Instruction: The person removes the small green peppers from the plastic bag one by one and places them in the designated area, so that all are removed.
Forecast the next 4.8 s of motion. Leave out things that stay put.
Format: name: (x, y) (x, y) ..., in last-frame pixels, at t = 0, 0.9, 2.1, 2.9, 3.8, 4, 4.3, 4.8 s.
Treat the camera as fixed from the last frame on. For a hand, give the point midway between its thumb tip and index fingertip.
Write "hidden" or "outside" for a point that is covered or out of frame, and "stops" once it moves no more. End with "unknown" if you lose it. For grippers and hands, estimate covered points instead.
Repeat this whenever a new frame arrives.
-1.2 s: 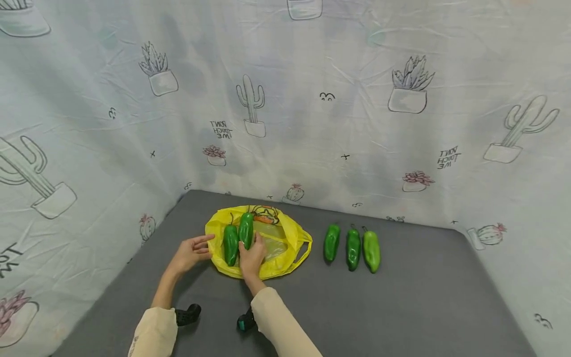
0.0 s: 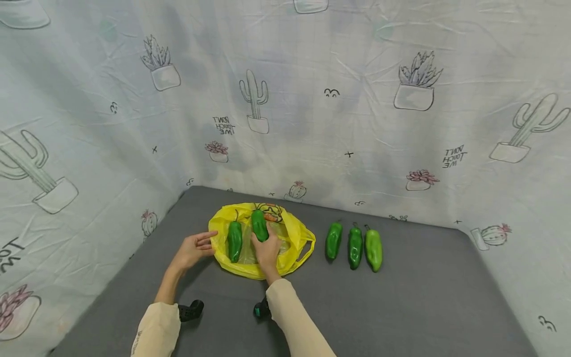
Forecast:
green pepper: (260, 225) (294, 230) (323, 265) (323, 267) (320, 268) (319, 274) stops
right hand: (257, 228) (291, 232) (317, 269) (318, 272) (325, 265) (328, 258) (313, 251) (294, 238)

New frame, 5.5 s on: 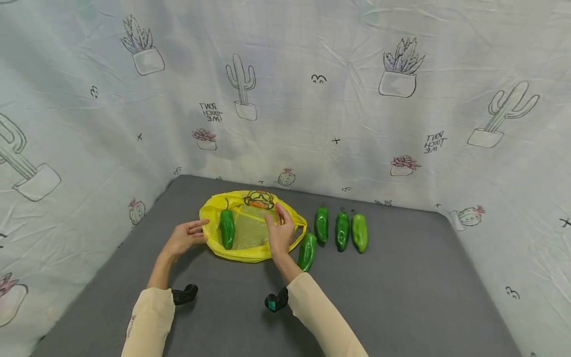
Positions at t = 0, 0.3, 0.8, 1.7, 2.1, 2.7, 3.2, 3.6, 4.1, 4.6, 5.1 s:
green pepper: (227, 228) (227, 228) (227, 228) (228, 227) (230, 227) (231, 225) (238, 222) (248, 216) (271, 217) (299, 226) (335, 251)
right hand: (267, 209) (257, 211) (228, 225) (225, 233) (225, 234) (229, 227) (234, 226) (244, 221) (267, 222) (296, 232) (334, 255)

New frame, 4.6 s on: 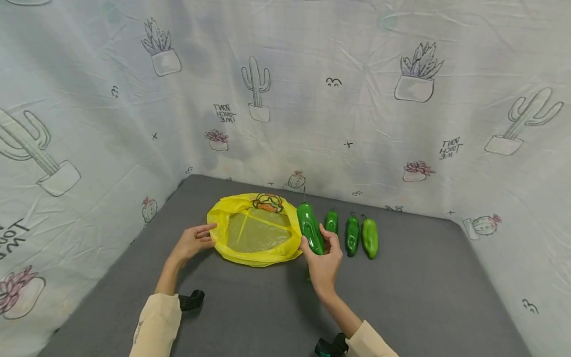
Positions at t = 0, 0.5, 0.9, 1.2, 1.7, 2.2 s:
green pepper: (310, 229) (346, 256) (349, 259) (346, 262) stops
right hand: (307, 234) (345, 259) (349, 265) (346, 267) (345, 266) (374, 268)

